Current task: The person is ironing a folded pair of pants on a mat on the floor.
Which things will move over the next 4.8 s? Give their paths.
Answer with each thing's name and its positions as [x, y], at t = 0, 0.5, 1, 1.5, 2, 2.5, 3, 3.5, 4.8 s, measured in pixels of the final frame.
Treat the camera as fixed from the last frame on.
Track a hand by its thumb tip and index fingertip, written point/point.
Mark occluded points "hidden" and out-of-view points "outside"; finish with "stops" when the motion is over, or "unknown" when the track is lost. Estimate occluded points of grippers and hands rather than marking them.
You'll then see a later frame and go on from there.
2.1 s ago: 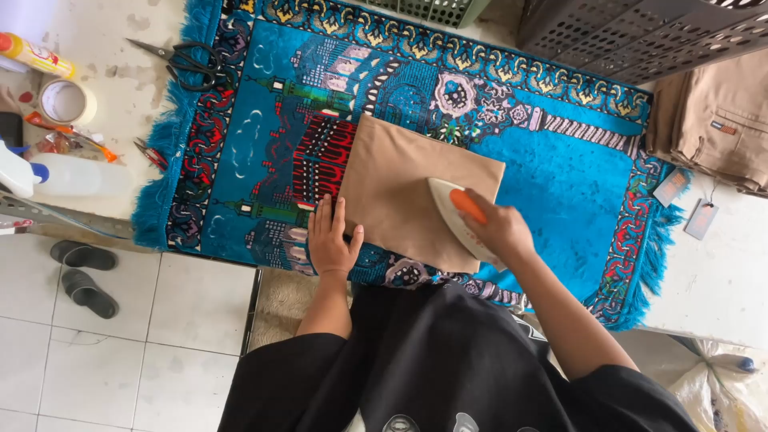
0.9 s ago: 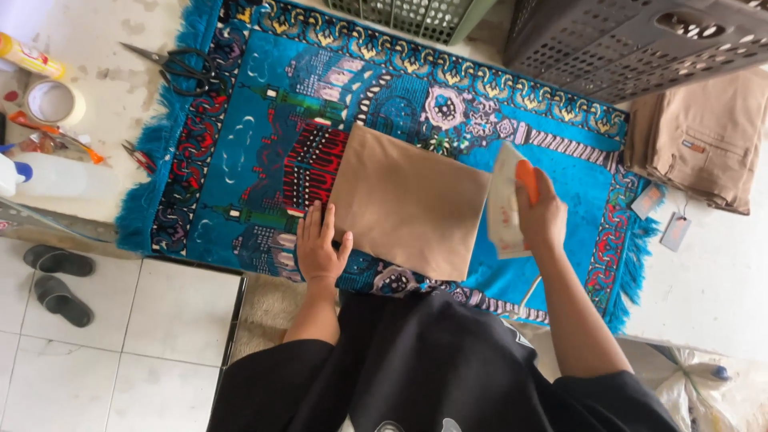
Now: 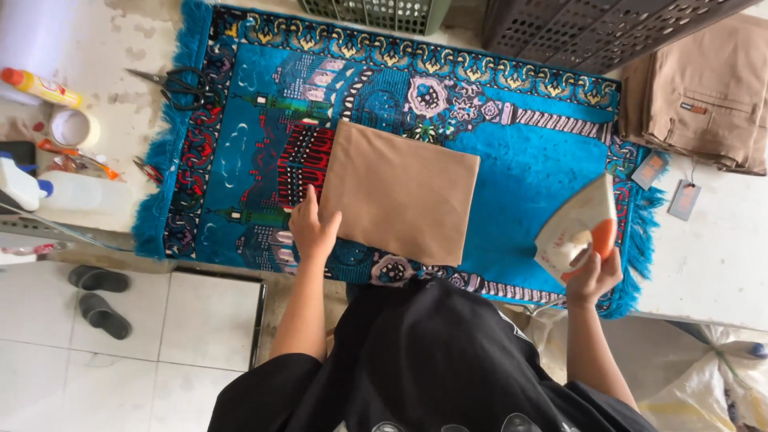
white and orange iron: [581, 233] [589, 288] [586, 295] [597, 286] [481, 254] [465, 245] [446, 244] [445, 240] [445, 268]
folded tan pants: [398, 193] [413, 211] [446, 221] [503, 202] [500, 208] [500, 204] [501, 202] stops
left hand: [336, 214]/[310, 185] [358, 220]/[350, 208] [415, 258]/[408, 244] [482, 288]/[474, 295] [424, 247]/[421, 244] [421, 247]/[424, 244] [417, 247]/[418, 245] [414, 197]/[413, 200] [414, 250]/[420, 241]
right hand: [598, 252]/[595, 246] [585, 289]/[582, 294] [572, 296]/[578, 295] [595, 293]/[594, 312] [489, 245]/[486, 251] [474, 232]/[471, 244] [450, 227]/[453, 246] [449, 222]/[450, 241] [447, 261]/[448, 277]

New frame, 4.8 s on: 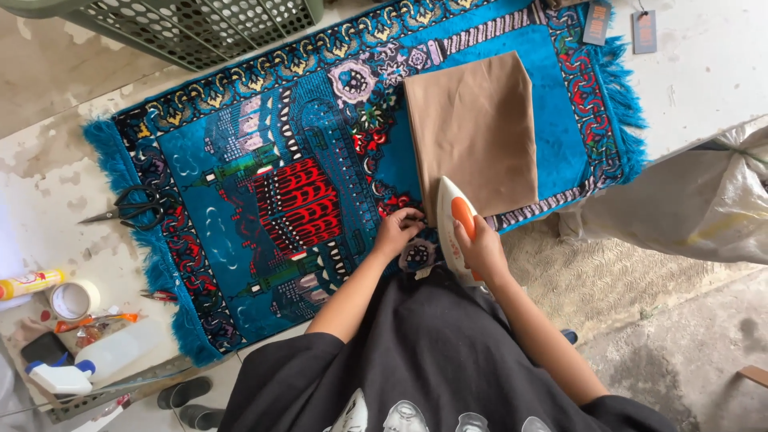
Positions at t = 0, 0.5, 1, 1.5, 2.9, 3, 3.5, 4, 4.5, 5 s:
white and orange iron: [458, 230] [463, 216] [475, 222] [481, 226] [526, 225] [536, 237] [577, 294] [566, 263] [450, 194] [445, 183]
folded tan pants: [473, 138] [471, 138] [471, 135] [470, 139] [477, 161] [480, 166] [473, 165] [415, 191] stops
left hand: [423, 226]/[423, 214] [437, 225]/[423, 215] [427, 218]/[424, 216] [430, 204]/[422, 204] [411, 146]/[397, 117] [420, 141]/[411, 105] [415, 137]/[412, 136] [403, 268]/[391, 266] [383, 190]/[373, 160] [379, 194]/[369, 162]
right hand: [457, 225]/[465, 236] [462, 204]/[471, 217] [471, 212]/[477, 224] [482, 218]/[492, 228] [526, 234]/[539, 225] [534, 251]/[549, 243] [577, 300]/[584, 297] [565, 268]/[572, 260] [451, 205]/[452, 191] [436, 174]/[451, 174]

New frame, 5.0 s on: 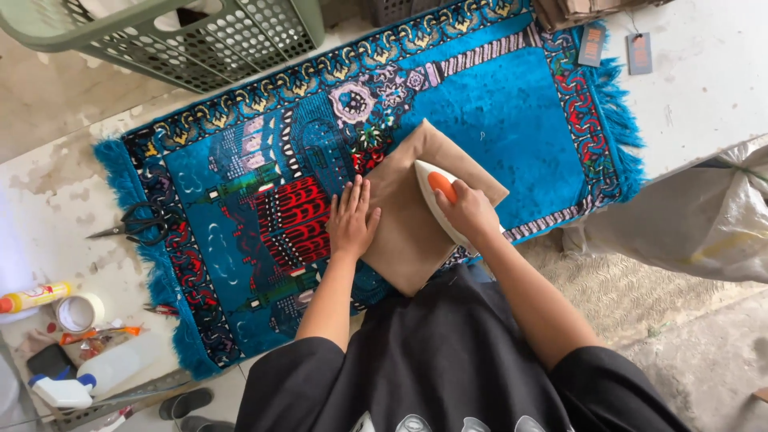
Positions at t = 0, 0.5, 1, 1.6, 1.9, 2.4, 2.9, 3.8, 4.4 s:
white and orange iron: [443, 200] [445, 197] [459, 208] [453, 203] [475, 221] [479, 223] [476, 220] [451, 201] [467, 215]
left hand: [378, 211]/[368, 180] [396, 220]/[380, 187] [400, 227]/[377, 198] [422, 248]/[409, 219] [426, 252]/[408, 220] [418, 255]/[387, 227] [417, 255]/[388, 226] [413, 254]/[389, 226] [414, 254]/[380, 228]
right hand: [434, 192]/[449, 192] [440, 188]/[455, 192] [454, 200]/[467, 205] [444, 190]/[460, 200] [468, 213]/[483, 221] [473, 219]/[490, 224] [470, 214]/[483, 219] [444, 192]/[457, 199] [457, 208]/[474, 214]

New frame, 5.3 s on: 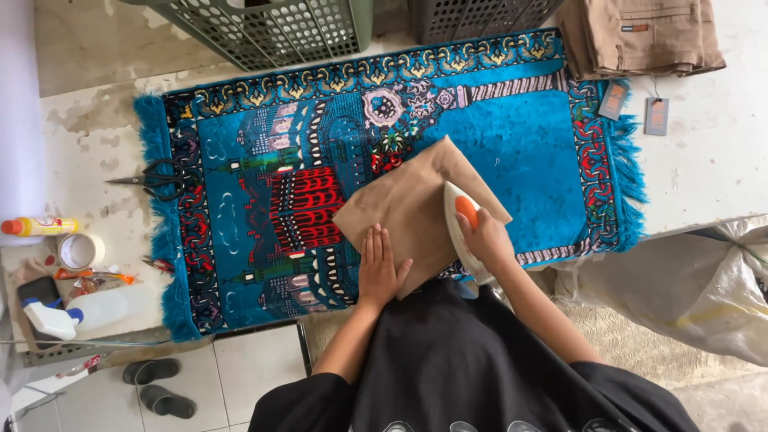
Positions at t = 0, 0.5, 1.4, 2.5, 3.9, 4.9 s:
white and orange iron: [466, 224] [477, 246] [461, 219] [469, 216] [461, 249] [460, 235]
right hand: [458, 214]/[474, 222] [468, 238]/[485, 247] [453, 208]/[469, 215] [464, 201]/[476, 209] [453, 241]/[466, 248] [455, 220]/[464, 231]

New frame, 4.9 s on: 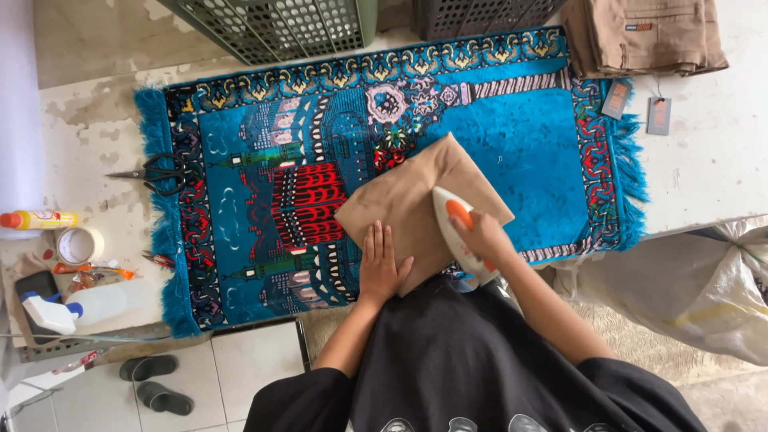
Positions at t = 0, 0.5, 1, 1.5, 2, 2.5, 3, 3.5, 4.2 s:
white and orange iron: [462, 232] [470, 219] [466, 212] [467, 211] [467, 211] [464, 218] [462, 214] [461, 214] [485, 219]
left hand: [412, 258]/[388, 225] [412, 257]/[388, 225] [407, 232]/[393, 202] [403, 230]/[381, 190] [388, 231]/[361, 192] stops
right hand: [457, 216]/[466, 227] [464, 207]/[478, 216] [456, 205]/[476, 209] [460, 196]/[471, 205] [461, 194]/[470, 205] [458, 202]/[467, 213] [456, 201]/[471, 210] [456, 202]/[473, 210] [479, 215]/[494, 218]

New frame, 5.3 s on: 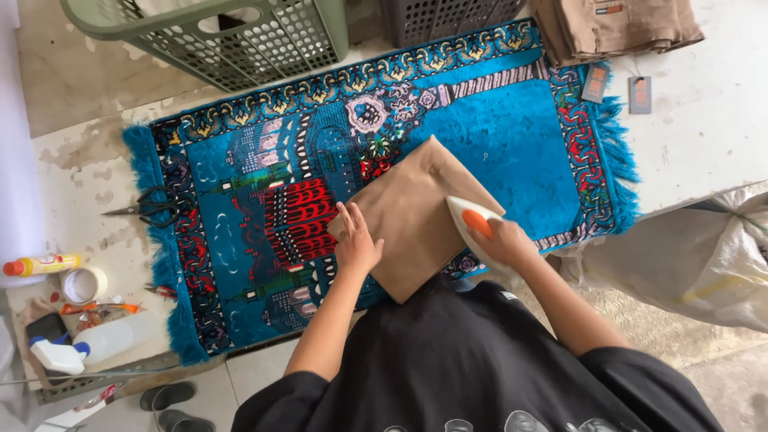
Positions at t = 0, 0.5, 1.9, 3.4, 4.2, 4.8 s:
white and orange iron: [480, 234] [496, 224] [474, 249] [450, 231] [428, 245] [431, 241]
left hand: [381, 245]/[352, 205] [419, 288]/[405, 244] [419, 291]/[399, 242] [391, 258]/[366, 229] stops
right hand: [472, 229]/[487, 229] [489, 219]/[505, 228] [468, 244]/[482, 251] [441, 221]/[453, 229] [420, 237]/[437, 237] [426, 228]/[443, 231]

